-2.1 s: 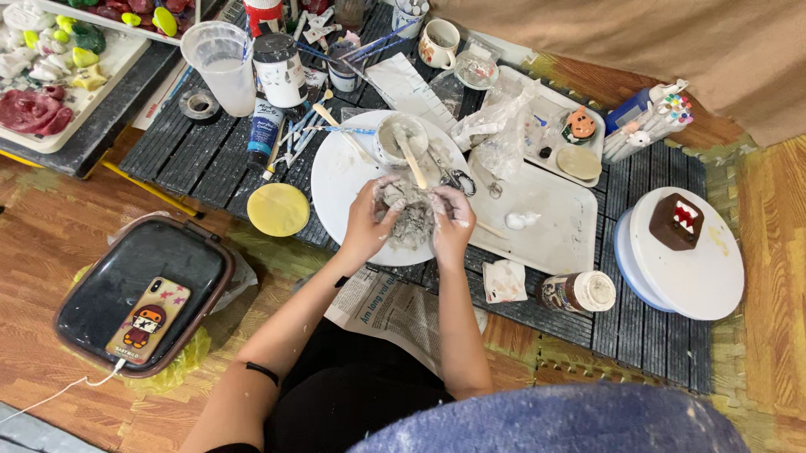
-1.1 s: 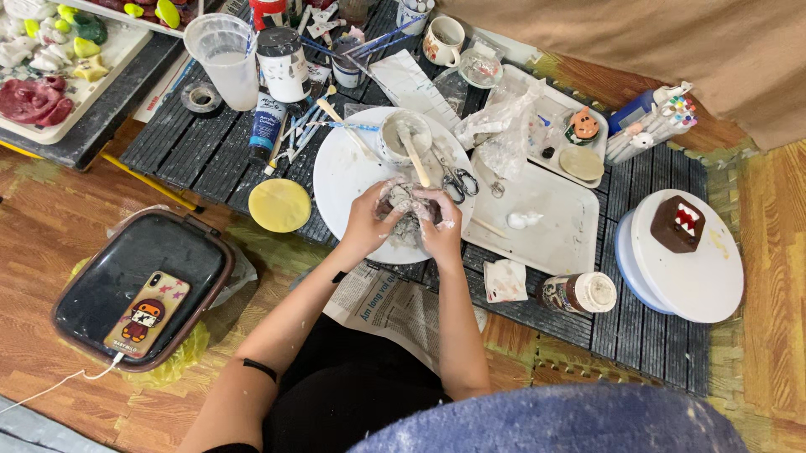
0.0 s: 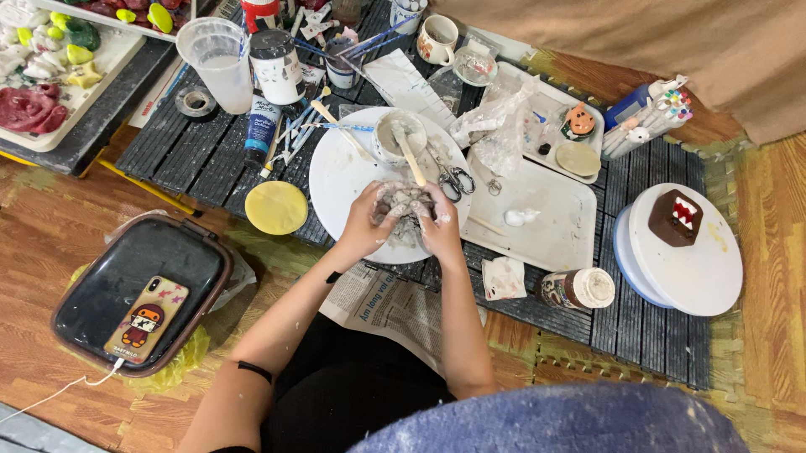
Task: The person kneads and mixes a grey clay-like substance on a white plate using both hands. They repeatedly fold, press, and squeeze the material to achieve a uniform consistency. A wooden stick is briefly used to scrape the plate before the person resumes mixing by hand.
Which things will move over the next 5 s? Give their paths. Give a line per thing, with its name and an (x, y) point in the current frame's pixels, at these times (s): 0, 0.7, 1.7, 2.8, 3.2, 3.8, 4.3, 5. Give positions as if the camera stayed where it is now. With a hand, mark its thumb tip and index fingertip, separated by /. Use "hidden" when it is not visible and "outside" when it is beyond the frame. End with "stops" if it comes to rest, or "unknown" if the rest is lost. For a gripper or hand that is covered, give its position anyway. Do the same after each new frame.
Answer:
wooden stirring stick: (409, 156) (409, 156) (409, 156) (432, 133) (448, 130) (445, 138) (440, 142) (441, 155)
left hand: (396, 215)/(402, 187) (395, 205)/(397, 188) (377, 211)/(367, 179) (384, 231)/(371, 192) (388, 221)/(369, 182) (399, 180)/(378, 115) (397, 183)/(382, 122) (396, 182)/(383, 123)
right hand: (415, 205)/(417, 186) (407, 216)/(417, 183) (438, 182)/(459, 164) (452, 136)/(448, 127) (459, 121)/(456, 124) (458, 127)/(451, 132) (460, 145)/(449, 133) (458, 152)/(447, 154)

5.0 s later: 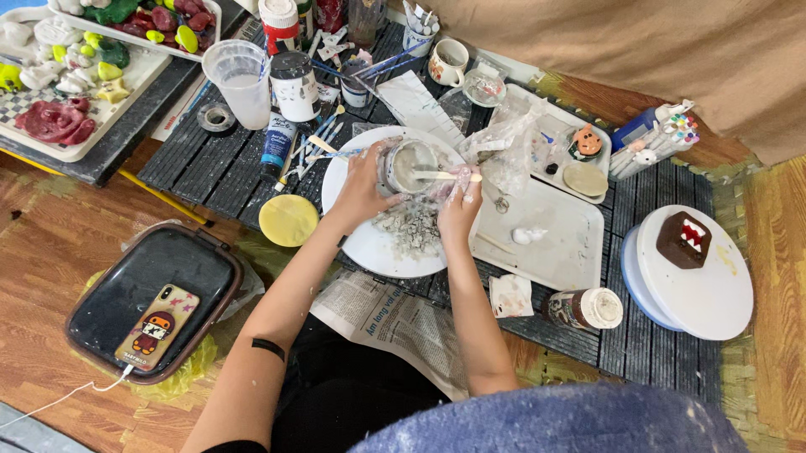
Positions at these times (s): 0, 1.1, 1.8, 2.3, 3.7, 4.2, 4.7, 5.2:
wooden stirring stick: (445, 175) (446, 173) (459, 175) (466, 191) (487, 226) (485, 232) (465, 225) (468, 227)
left hand: (403, 200)/(392, 143) (402, 198)/(387, 143) (404, 198)/(383, 142) (398, 199)/(375, 135) (361, 231)/(358, 205) stops
right hand: (464, 172)/(453, 174) (471, 174)/(458, 172) (491, 186)/(478, 183) (494, 220)/(483, 213) (522, 274)/(518, 265) (519, 267)/(512, 263) (504, 254)/(495, 250) (503, 257)/(497, 253)

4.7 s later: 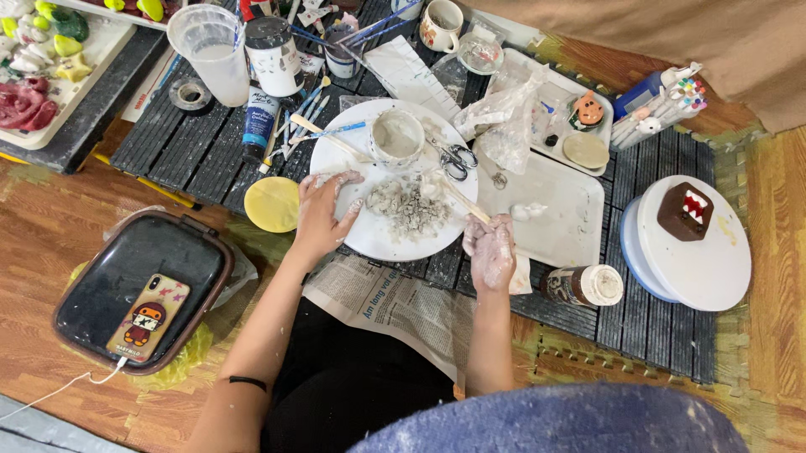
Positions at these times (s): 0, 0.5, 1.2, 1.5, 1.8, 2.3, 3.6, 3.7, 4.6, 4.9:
wooden stirring stick: (463, 199) (466, 200) (450, 212) (457, 211) (452, 211) (443, 216) (434, 211) (437, 213) (457, 209) (478, 193)
right hand: (503, 228)/(494, 223) (503, 230)/(496, 226) (492, 232)/(484, 232) (493, 230)/(484, 231) (494, 231)/(485, 230) (483, 230)/(472, 234) (473, 227)/(465, 223) (476, 227)/(467, 225) (503, 219)/(496, 217) (523, 211)/(513, 206)

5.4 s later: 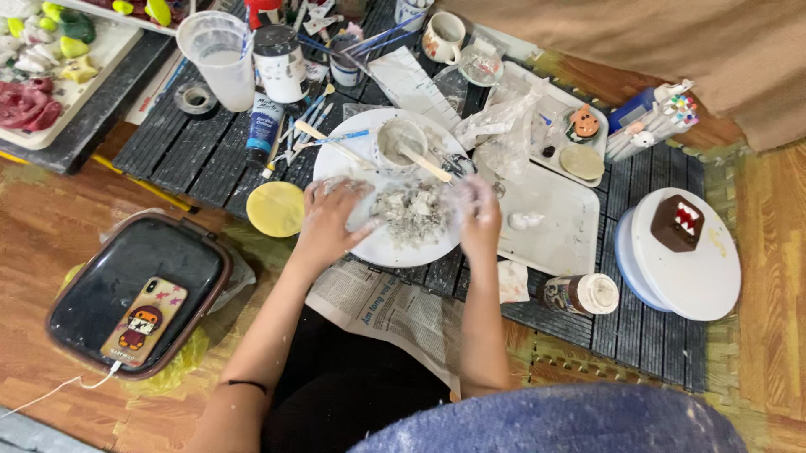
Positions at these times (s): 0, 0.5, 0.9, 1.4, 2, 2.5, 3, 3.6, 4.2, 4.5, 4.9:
left hand: (375, 222)/(366, 187) (390, 230)/(383, 187) (387, 225)/(385, 183) (389, 235)/(394, 199) (388, 222)/(392, 190) (384, 214)/(388, 191) (384, 218)/(392, 191) (372, 214)/(389, 190) (389, 236)/(398, 194) (386, 233)/(396, 196) (387, 228)/(388, 195)
right hand: (463, 187)/(464, 175) (435, 217)/(432, 197) (411, 229)/(409, 213) (419, 230)/(424, 210) (413, 225)/(405, 186) (415, 214)/(404, 189) (413, 215)/(405, 194) (401, 224)/(399, 194) (416, 223)/(409, 193) (410, 229)/(407, 192) (408, 220)/(403, 190)

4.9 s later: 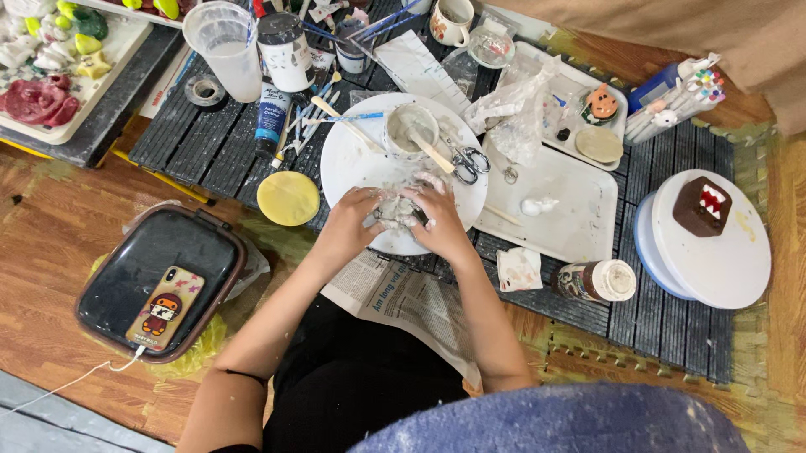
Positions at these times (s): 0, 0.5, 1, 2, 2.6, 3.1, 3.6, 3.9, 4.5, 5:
left hand: (385, 228)/(384, 195) (385, 216)/(386, 192) (386, 199)/(385, 188) (385, 234)/(383, 197) stops
right hand: (406, 219)/(400, 189) (413, 215)/(401, 192) (410, 209)/(399, 193) (428, 226)/(426, 193) (427, 215)/(417, 189) (435, 214)/(428, 193) (445, 202)/(446, 190) (443, 197)/(446, 187) (444, 198)/(450, 188) (441, 226)/(447, 193)

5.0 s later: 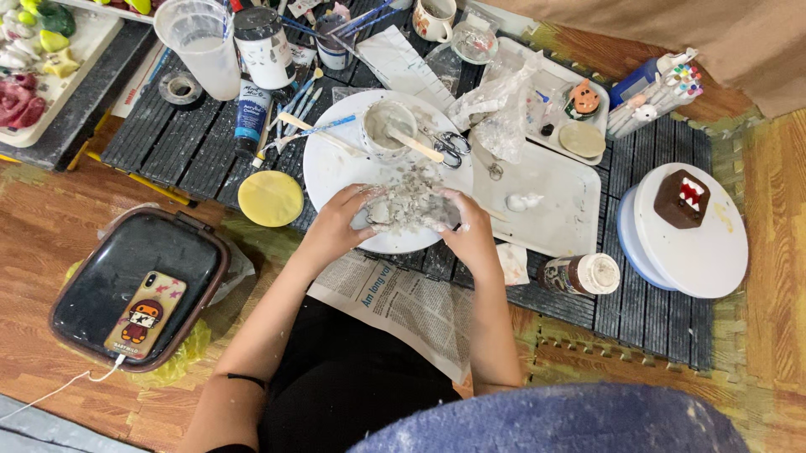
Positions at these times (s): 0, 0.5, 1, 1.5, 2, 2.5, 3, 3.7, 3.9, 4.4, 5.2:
grey clay lump: (401, 208) (398, 207) (397, 208) (386, 209) (395, 208) (383, 211) (372, 215) (365, 214) (366, 210) (387, 215) (402, 206)
left hand: (379, 232)/(381, 192) (377, 233)/(381, 192) (379, 233)/(381, 192) (392, 225)/(381, 192) (387, 223)/(382, 190) (373, 231)/(374, 194) (361, 232)/(364, 202) (359, 253)/(351, 184) (368, 244)/(341, 172) (366, 215)/(355, 171) (369, 214)/(361, 179)
right hand: (433, 224)/(439, 191) (423, 202)/(424, 172) (407, 211)/(417, 183) (406, 216)/(396, 189) (409, 217)/(410, 189) (408, 214)/(396, 193) (397, 225)/(385, 196) (359, 231)/(368, 194) (357, 224)/(366, 191) (378, 224)/(386, 204) (418, 207)/(427, 169)

